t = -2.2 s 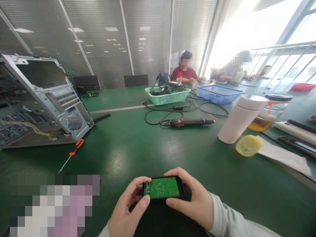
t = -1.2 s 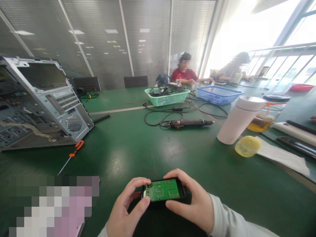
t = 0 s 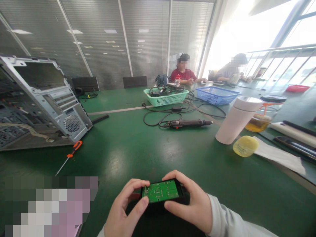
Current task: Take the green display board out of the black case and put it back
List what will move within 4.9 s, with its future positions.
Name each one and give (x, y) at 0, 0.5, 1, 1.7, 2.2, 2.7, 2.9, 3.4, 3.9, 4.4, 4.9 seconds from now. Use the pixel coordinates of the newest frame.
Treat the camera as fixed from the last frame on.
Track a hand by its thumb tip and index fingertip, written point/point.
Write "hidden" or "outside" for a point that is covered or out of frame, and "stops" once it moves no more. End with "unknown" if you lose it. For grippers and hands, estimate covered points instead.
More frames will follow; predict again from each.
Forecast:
green display circuit board: (161, 192) (161, 191) (161, 192) (157, 192) (155, 203) (131, 182) (127, 180) (130, 183) (138, 192) stops
black plastic case: (164, 196) (165, 196) (165, 197) (164, 206) (167, 213) (165, 201) (166, 182) (170, 185) (171, 191) (171, 191) (171, 194)
left hand: (144, 195)/(148, 187) (145, 194)/(149, 186) (145, 195)/(149, 187) (141, 189)/(144, 185) (154, 208)/(156, 203) (125, 182)/(134, 181) (126, 179)/(137, 178) (131, 179)/(140, 182) (134, 188)/(138, 206) (132, 186)/(140, 207) (136, 188)/(139, 202)
right hand: (167, 204)/(165, 185) (167, 204)/(165, 184) (169, 205)/(165, 187) (167, 209)/(166, 193) (165, 219)/(163, 199) (168, 193)/(165, 179) (170, 179)/(165, 169) (173, 170)/(174, 196) (174, 173)/(170, 194) (172, 173)/(168, 193) (173, 174)/(169, 197)

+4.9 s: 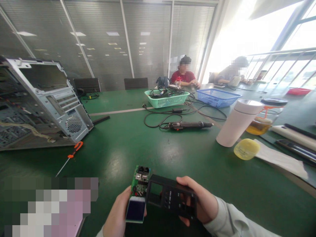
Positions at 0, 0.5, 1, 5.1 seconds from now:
green display circuit board: (139, 194) (139, 194) hidden (163, 191)
black plastic case: (172, 197) (172, 197) (172, 197) (277, 188)

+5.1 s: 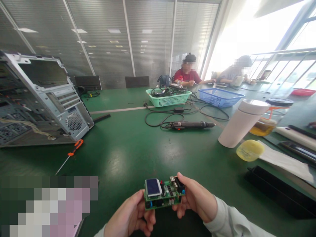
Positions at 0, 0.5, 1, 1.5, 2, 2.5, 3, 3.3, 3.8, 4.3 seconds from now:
green display circuit board: (164, 192) (164, 193) (163, 194) (163, 194) (163, 194) (163, 194) (164, 194) (164, 193) (164, 194) (161, 198)
right hand: (172, 173)/(170, 194) (174, 175)/(166, 189) (173, 175)/(167, 187) (173, 175)/(167, 186) (172, 175)/(167, 187) (173, 175)/(167, 186) (172, 175)/(168, 187) (172, 175)/(167, 188) (173, 175)/(167, 188) (174, 185)/(167, 185)

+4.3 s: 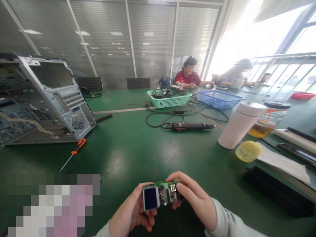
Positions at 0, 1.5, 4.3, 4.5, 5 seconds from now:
green display circuit board: (162, 195) (182, 200) (260, 180) (207, 179) (164, 188)
black plastic case: (279, 190) (279, 190) (257, 183) (208, 183) (165, 190)
left hand: (141, 180)/(157, 192) (149, 189)/(155, 187) (148, 190)/(154, 189) (146, 187)/(153, 187) (145, 184)/(153, 190)
right hand: (175, 182)/(167, 183) (183, 194)/(178, 191) (250, 185)/(256, 176) (207, 186)/(206, 171) (178, 199)/(169, 179)

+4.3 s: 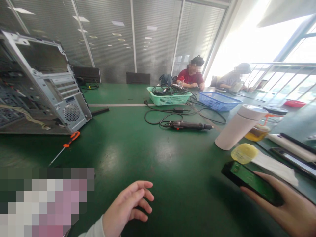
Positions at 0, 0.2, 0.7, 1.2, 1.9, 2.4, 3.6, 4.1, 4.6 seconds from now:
green display circuit board: (254, 182) (205, 179) (160, 187) (160, 194) (161, 187) (161, 189) (161, 186) (160, 193) (161, 197)
black plastic case: (251, 185) (206, 184) (162, 188) (161, 183) (164, 189) (164, 191) (163, 197) (163, 196) (164, 199)
left hand: (145, 188)/(150, 187) (142, 185)/(149, 185) (142, 182)/(149, 188) (147, 189)/(150, 183) (140, 182)/(150, 191) (141, 181)/(148, 183) (152, 201)/(154, 187) (146, 195)/(148, 178) (149, 202)/(148, 189)
right hand: (244, 186)/(250, 178) (204, 186)/(204, 171) (174, 198)/(167, 177) (180, 202)/(167, 183) (171, 198)/(169, 177) (171, 200)/(168, 179) (168, 197)/(164, 184) (170, 206)/(163, 185) (168, 209)/(162, 186)

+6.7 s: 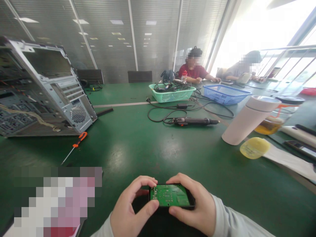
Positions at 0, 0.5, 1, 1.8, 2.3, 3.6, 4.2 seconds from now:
green display circuit board: (169, 196) (167, 194) (165, 198) (161, 195) (161, 195) (146, 179) (146, 172)
black plastic case: (172, 199) (169, 207) (170, 214) (169, 214) (170, 215) (169, 211) (171, 206)
left hand: (155, 197)/(156, 190) (151, 194)/(153, 190) (158, 204)/(160, 198) (151, 189)/(156, 189) (149, 186)/(156, 189) (134, 171)/(140, 182) (136, 172)/(144, 186)
right hand: (169, 209)/(166, 188) (175, 201)/(173, 194) (173, 205)/(167, 184) (172, 204)/(168, 180) (173, 205)/(167, 183) (172, 202)/(166, 184) (172, 197)/(167, 184)

